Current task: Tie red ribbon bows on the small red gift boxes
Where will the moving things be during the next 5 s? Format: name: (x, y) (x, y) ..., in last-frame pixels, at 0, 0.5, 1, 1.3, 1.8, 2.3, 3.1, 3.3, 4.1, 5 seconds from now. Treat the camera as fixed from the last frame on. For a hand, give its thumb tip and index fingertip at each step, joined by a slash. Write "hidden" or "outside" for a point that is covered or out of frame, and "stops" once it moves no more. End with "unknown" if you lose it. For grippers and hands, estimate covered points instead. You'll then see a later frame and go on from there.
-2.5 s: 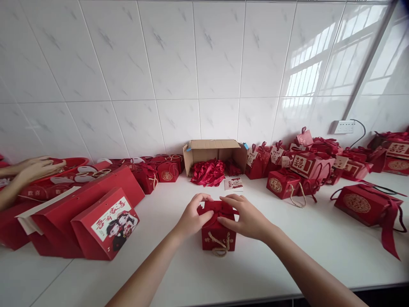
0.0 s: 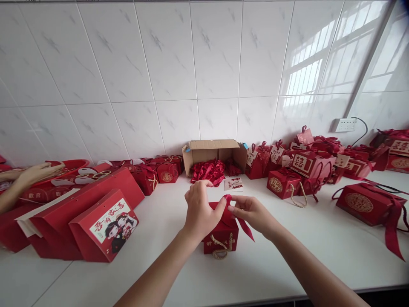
small red gift box with gold rope handles: (220, 230) (220, 230) (221, 234) (218, 233) (219, 234) (219, 234) (216, 234) (215, 235) (218, 241) (219, 240)
red satin bow ribbon: (226, 206) (219, 208) (213, 208) (214, 198) (218, 206) (213, 209) (215, 207) (215, 206) (215, 217) (207, 226)
left hand: (222, 198)/(214, 188) (209, 210)/(200, 211) (208, 206)/(195, 214) (227, 176)/(229, 188) (216, 206)/(212, 209) (214, 209)/(209, 211) (215, 208)/(212, 209) (214, 211)/(213, 211) (212, 213)/(215, 214) (205, 214)/(208, 220)
right hand: (227, 206)/(222, 202) (222, 206)/(219, 212) (220, 208)/(220, 215) (216, 214)/(216, 221) (219, 205)/(221, 217) (218, 210)/(214, 208) (216, 204)/(214, 218) (216, 204)/(212, 216) (223, 211)/(216, 206) (227, 220)/(206, 225)

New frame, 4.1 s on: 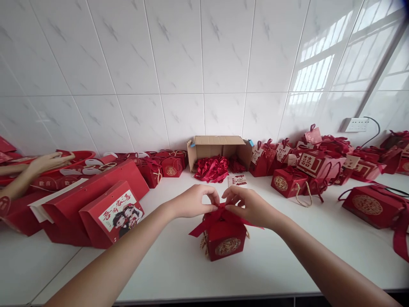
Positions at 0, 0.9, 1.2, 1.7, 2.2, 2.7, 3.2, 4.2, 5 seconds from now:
red satin bow ribbon: (220, 211) (212, 220) (212, 218) (212, 219) (212, 219) (213, 216) (224, 210) (224, 213) (225, 215)
left hand: (218, 207)/(220, 208) (211, 208)/(214, 214) (208, 206)/(213, 213) (210, 205)/(211, 213) (207, 203)/(206, 212) (229, 206)/(212, 207) (227, 209)/(207, 206) (227, 210)/(218, 211) (229, 215)/(205, 216)
right hand: (229, 206)/(222, 201) (232, 215)/(211, 219) (230, 217)/(209, 220) (229, 220)/(211, 220) (230, 218)/(212, 222) (231, 215)/(217, 224) (234, 203)/(234, 200) (233, 207)/(236, 214) (236, 208)/(243, 216)

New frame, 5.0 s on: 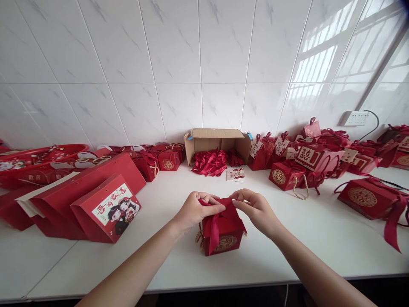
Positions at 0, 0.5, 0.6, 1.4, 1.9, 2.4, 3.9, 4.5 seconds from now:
red satin bow ribbon: (222, 208) (223, 210) (223, 209) (226, 210) (228, 209) (228, 211) (220, 213) (216, 217)
left hand: (226, 208)/(202, 210) (226, 216)/(211, 214) (225, 208)/(205, 211) (228, 211)/(203, 210) (227, 211)/(222, 215) (227, 212)/(210, 208) (225, 210)/(213, 209) (226, 212)/(214, 208)
right hand: (234, 201)/(241, 209) (235, 196)/(239, 204) (235, 197)/(238, 204) (238, 193)/(243, 204) (240, 208)/(247, 222) (244, 212)/(258, 226) (220, 252)/(209, 251) (240, 210)/(245, 203)

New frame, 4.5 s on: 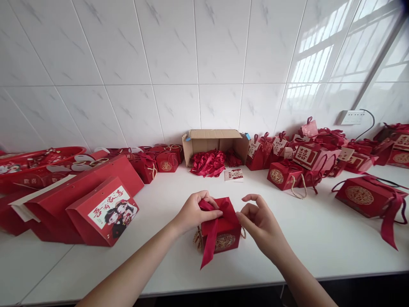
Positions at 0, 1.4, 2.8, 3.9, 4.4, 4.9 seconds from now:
small red gift box with gold rope handles: (220, 228) (219, 231) (216, 228) (216, 232) (277, 249) (328, 199)
red satin bow ribbon: (214, 218) (216, 210) (216, 210) (215, 218) (275, 232) (334, 186)
left hand: (224, 213)/(211, 210) (219, 208)/(206, 213) (218, 205)/(202, 215) (201, 191)/(208, 194) (198, 188)/(206, 194) (204, 193)/(206, 200)
right hand: (238, 211)/(243, 204) (225, 207)/(223, 207) (232, 209)/(232, 219) (243, 248)/(238, 196) (291, 269)/(294, 222) (321, 204)/(376, 191)

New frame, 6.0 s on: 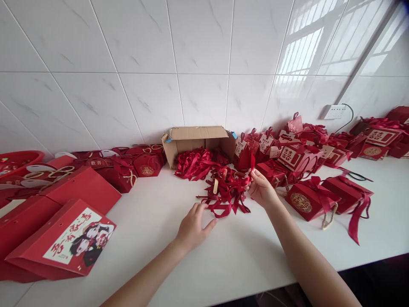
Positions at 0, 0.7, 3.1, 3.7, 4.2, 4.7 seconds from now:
bunch of red ribbons: (251, 169) (226, 153) (147, 170) (155, 165) (198, 180) (177, 169)
loose red ribbon: hidden hidden hidden (218, 111) (185, 81) (182, 157)
left hand: (216, 220)/(212, 209) (224, 162)/(221, 164) (149, 158)/(150, 154) (152, 148)/(158, 150) (200, 159)/(198, 167) (176, 153)/(175, 152)
right hand: (252, 173)/(251, 174) (238, 155)/(239, 157) unknown

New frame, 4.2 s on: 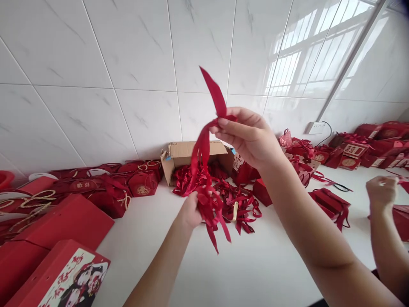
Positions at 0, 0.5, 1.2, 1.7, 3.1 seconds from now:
bunch of red ribbons: (210, 207) (187, 196) (140, 200) (140, 199) (179, 194)
loose red ribbon: (212, 124) (193, 184) hidden hidden hidden
loose red ribbon: hidden hidden (236, 196) (243, 179) (191, 183)
left hand: (210, 184)/(208, 193) (184, 177)/(185, 178) (135, 179)/(130, 186) (137, 178)/(131, 187) (176, 173)/(186, 174)
right hand: (218, 126)/(216, 120) (202, 193)/(195, 191) (238, 201)/(238, 196) (252, 164)/(248, 165) (201, 173)/(194, 177)

